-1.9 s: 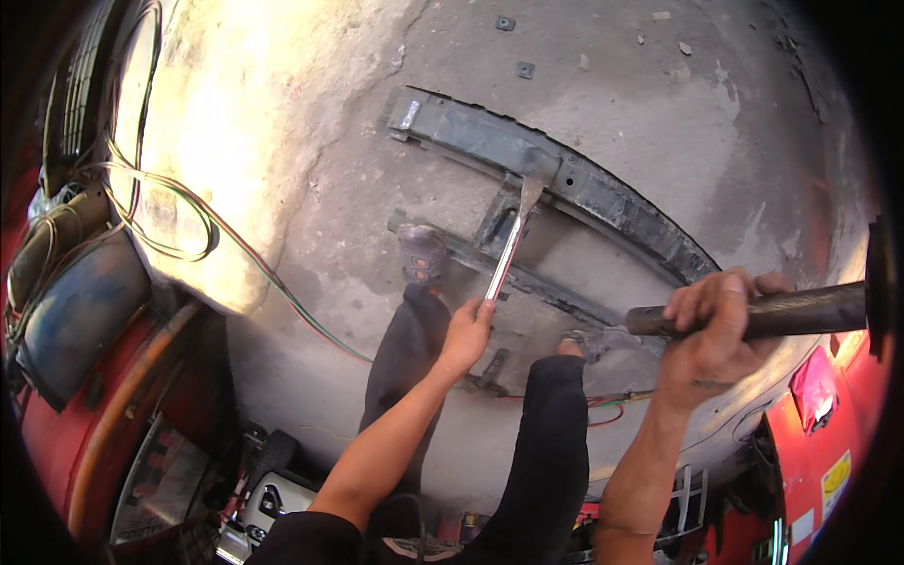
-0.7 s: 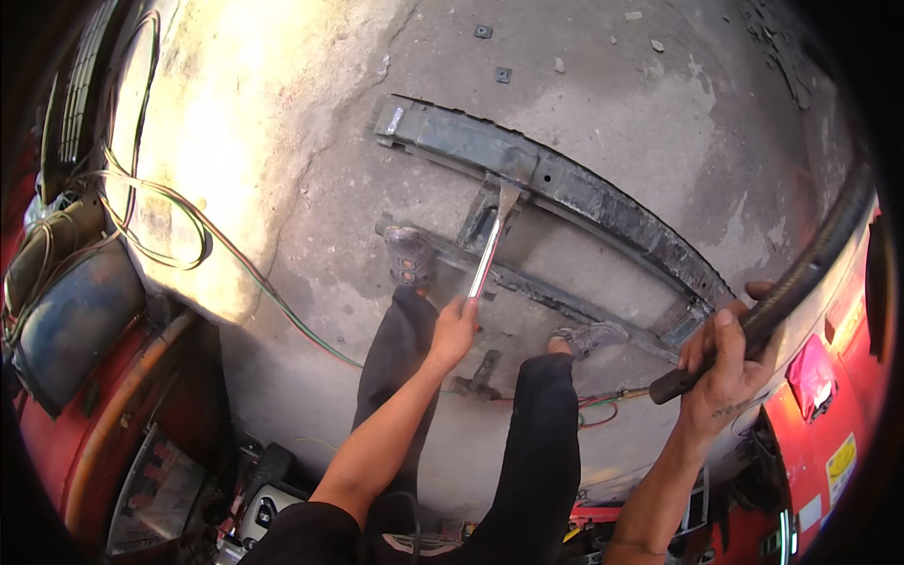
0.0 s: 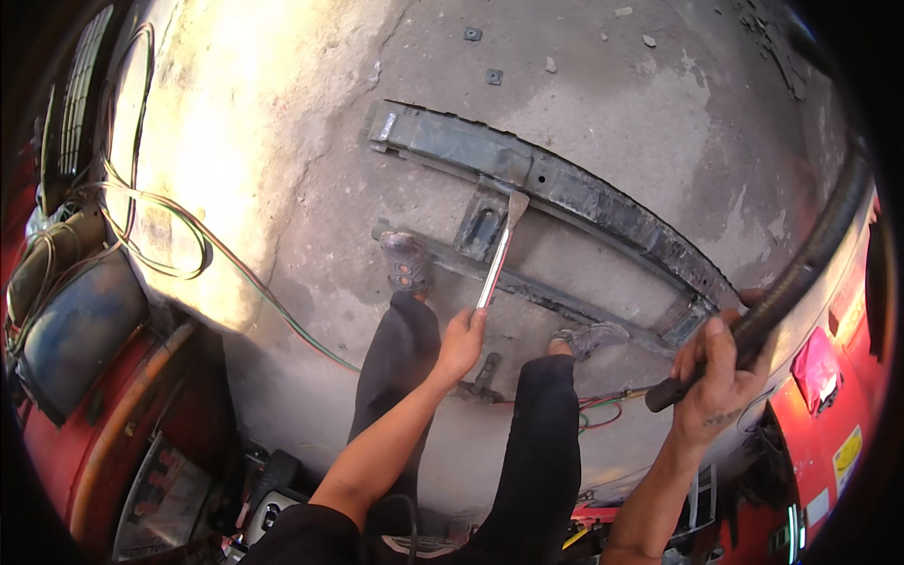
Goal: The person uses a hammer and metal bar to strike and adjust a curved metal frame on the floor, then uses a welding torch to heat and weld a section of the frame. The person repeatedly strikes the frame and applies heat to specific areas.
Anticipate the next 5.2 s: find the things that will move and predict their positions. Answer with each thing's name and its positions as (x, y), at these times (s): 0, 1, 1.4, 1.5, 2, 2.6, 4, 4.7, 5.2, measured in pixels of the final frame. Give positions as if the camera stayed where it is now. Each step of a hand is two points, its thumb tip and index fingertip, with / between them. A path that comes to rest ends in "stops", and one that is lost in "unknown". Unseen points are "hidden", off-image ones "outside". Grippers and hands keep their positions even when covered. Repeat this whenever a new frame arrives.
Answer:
ball-peen hammer: (805, 266) (663, 245) (745, 259) (729, 247) (769, 232) (720, 208) (755, 263) (718, 287) (565, 260)
flat-tipped steel bar: (499, 260) (505, 260) (495, 260) (490, 258) (489, 251) (483, 250) (497, 264) stops
left hand: (481, 313)/(482, 318) (495, 307)/(491, 319) (487, 304)/(487, 315) (483, 305)/(484, 315) (472, 297)/(470, 318) (464, 295)/(462, 316) (494, 310)/(488, 332) (502, 317)/(500, 332) (499, 313)/(498, 327)
right hand: (719, 319)/(743, 289) (605, 306)/(621, 294) (663, 316)/(675, 302) (633, 298)/(647, 285) (657, 302)/(682, 276) (626, 295)/(645, 269) (673, 334)/(689, 313) (666, 357)/(679, 337) (576, 332)/(585, 318)

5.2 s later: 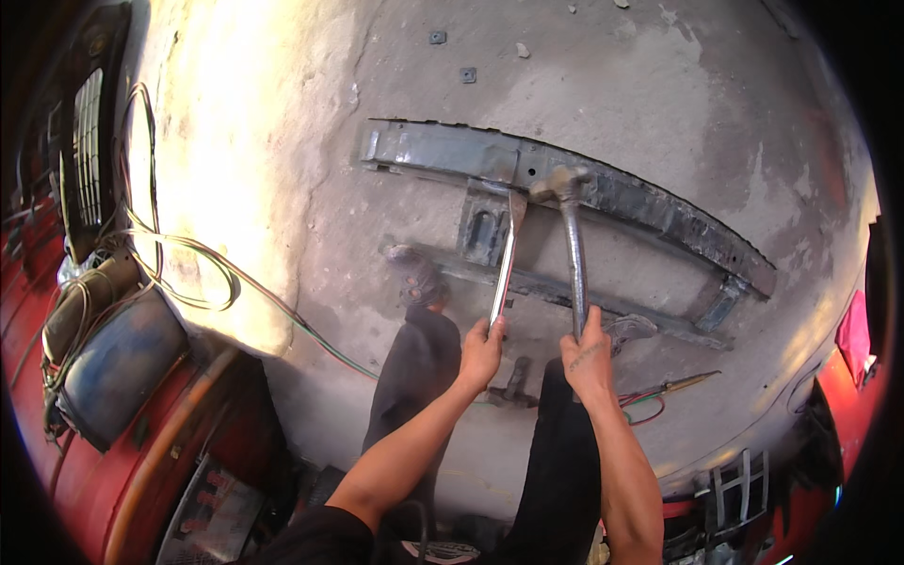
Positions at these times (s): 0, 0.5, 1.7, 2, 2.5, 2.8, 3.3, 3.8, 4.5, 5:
ball-peen hammer: (575, 254) (768, 241) (604, 302) (605, 279) (603, 290) (595, 297) (623, 315) stops
flat-tipped steel bar: (506, 268) (503, 264) (516, 278) (474, 267) (551, 299) (522, 306) (524, 277) (576, 279) stops
brass welding torch: (678, 384) (678, 384) (678, 384) (678, 384) (678, 384) (678, 384) (678, 384) (678, 387) (695, 436) (552, 367)
small red lighter: hidden hidden (492, 334) (492, 334) (492, 334) (492, 334) (492, 334) (492, 334) (545, 392) hidden
left hand: (504, 318)/(507, 333) (500, 307)/(508, 330) (504, 333)/(508, 354) (474, 307)/(484, 330) (523, 355)/(515, 361) (500, 360)/(490, 350) (498, 329)/(495, 302) (469, 352)/(465, 338) (539, 398)/(541, 389) (550, 377)/(552, 392)
right hand: (583, 332)/(593, 315) (664, 331)/(688, 300) (597, 335)/(596, 335) (605, 304)/(605, 306) (596, 325)/(597, 318) (585, 321)/(597, 307) (593, 380)/(601, 364) (649, 393)/(657, 395) (655, 464)/(653, 454) (544, 445)/(560, 413)

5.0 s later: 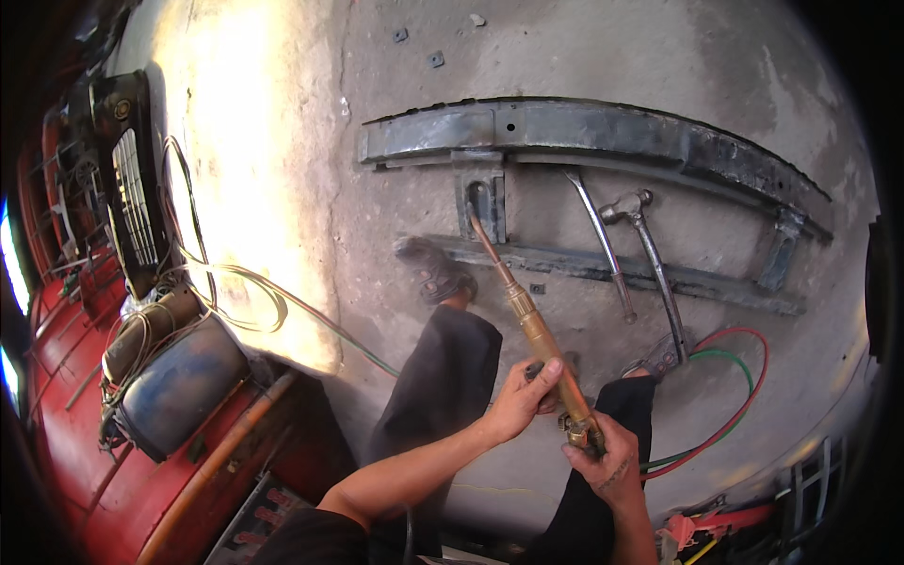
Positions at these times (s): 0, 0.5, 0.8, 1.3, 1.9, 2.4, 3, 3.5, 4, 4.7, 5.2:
brass welding torch: (538, 333) (631, 321) (656, 321) (639, 301) (659, 315) (605, 348) (595, 347) (585, 346) (609, 304) (611, 269) (606, 246)
small red lighter: hidden hidden hidden hidden hidden (487, 265) (483, 261) (475, 262) (505, 274) (544, 290) (549, 296)
left hand: (560, 357)/(570, 378) (601, 378)/(593, 380) (617, 387)/(610, 388) (615, 376)/(610, 378) (536, 290)/(542, 291) (473, 244)/(488, 232) (468, 240)/(483, 232) (462, 245)/(481, 262) (589, 324)/(591, 324) (562, 286)/(563, 296) (569, 302)/(567, 301)
right hand: (565, 447)/(586, 405) (595, 414)/(618, 356) (607, 410)/(624, 354) (610, 402)/(622, 345) (617, 417)/(620, 354) (629, 445)/(627, 382) (626, 442)/(621, 381) (618, 442)/(613, 380) (604, 411)/(601, 351) (595, 353)/(581, 321) (592, 329)/(580, 297)

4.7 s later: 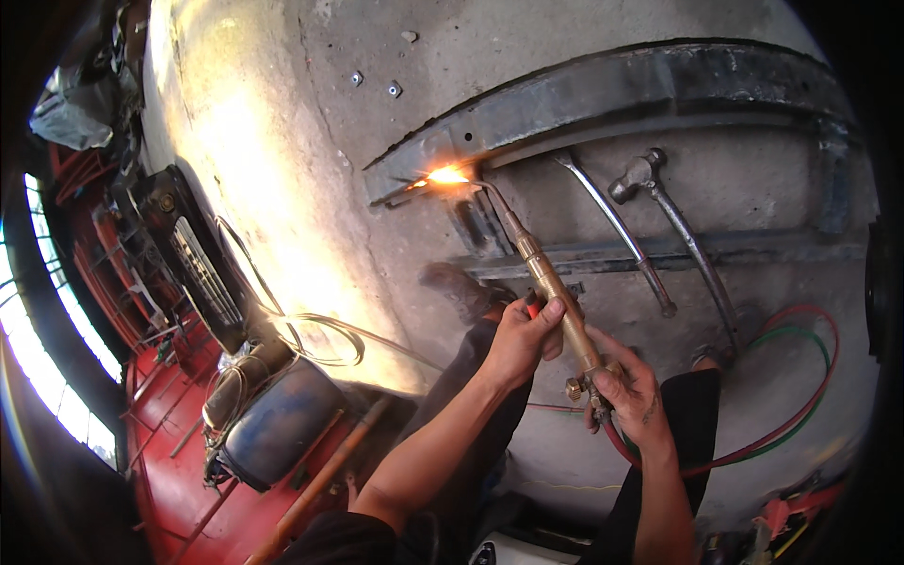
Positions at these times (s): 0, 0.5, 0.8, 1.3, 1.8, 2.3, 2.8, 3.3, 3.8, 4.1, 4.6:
brass welding torch: (555, 291) (557, 267) (553, 264) (553, 263) (554, 264) (555, 264) (553, 273) (429, 234) (416, 225) (470, 251) (502, 257)
small red lighter: (534, 308) (544, 315) (542, 312) (543, 312) (545, 313) (544, 312) (562, 332) (446, 289) (432, 266) (492, 296) (508, 307)
left hand: (559, 297)/(571, 306) (574, 313)/(580, 309) (574, 311)/(576, 310) (574, 311)/(577, 307) (576, 310)/(577, 306) (574, 310)/(577, 308) (586, 319)/(592, 333) (417, 261)/(466, 289) (404, 242)/(437, 267) (479, 274)/(513, 304) (513, 284)/(537, 312)
right hand: (597, 374)/(588, 333) (597, 343)/(588, 303) (595, 341)/(584, 300) (592, 335)/(584, 302) (596, 335)/(585, 299) (595, 335)/(585, 300) (589, 399)/(594, 330) (457, 382)/(427, 272) (393, 348)/(410, 260) (443, 379)/(482, 307) (503, 374)/(533, 309)

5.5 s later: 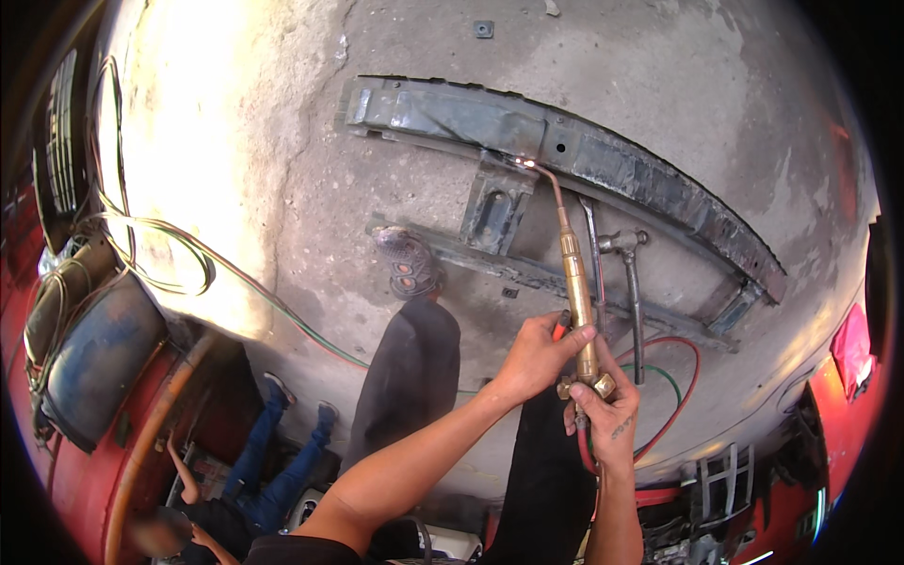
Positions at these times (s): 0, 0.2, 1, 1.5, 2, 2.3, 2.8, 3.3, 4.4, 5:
left hand: (591, 328)/(581, 338) (592, 327)/(581, 336) (596, 326)/(585, 338) (595, 327)/(585, 338) (604, 331)/(595, 343) (603, 328)/(600, 334) (600, 329)/(597, 338) (600, 331)/(595, 342) (603, 335)/(596, 343) (605, 334)/(600, 335)
right hand: (574, 387)/(591, 340) (574, 388)/(591, 341) (583, 385)/(598, 335) (583, 386)/(599, 337) (602, 381)/(608, 335) (604, 375)/(608, 333) (585, 385)/(605, 333) (584, 383)/(604, 333) (604, 377)/(609, 334) (590, 384)/(610, 332)

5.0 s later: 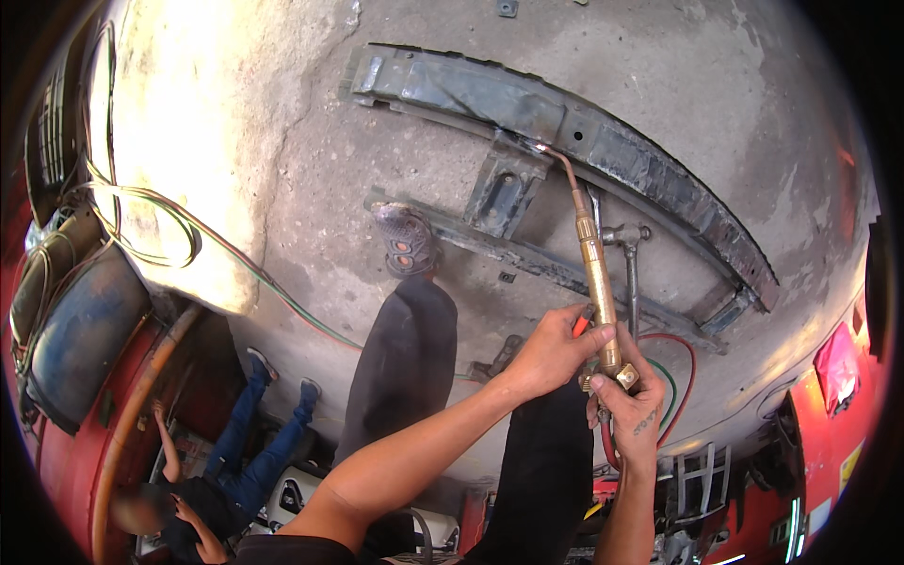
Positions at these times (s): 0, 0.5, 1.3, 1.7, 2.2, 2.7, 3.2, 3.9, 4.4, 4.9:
right hand: (596, 378)/(616, 326) (598, 378)/(617, 326) (606, 377)/(624, 324) (606, 375)/(624, 323) (610, 374)/(626, 324) (607, 374)/(625, 322) (609, 371)/(624, 323) (608, 370)/(623, 321) (617, 368)/(623, 324) (622, 363)/(623, 323)

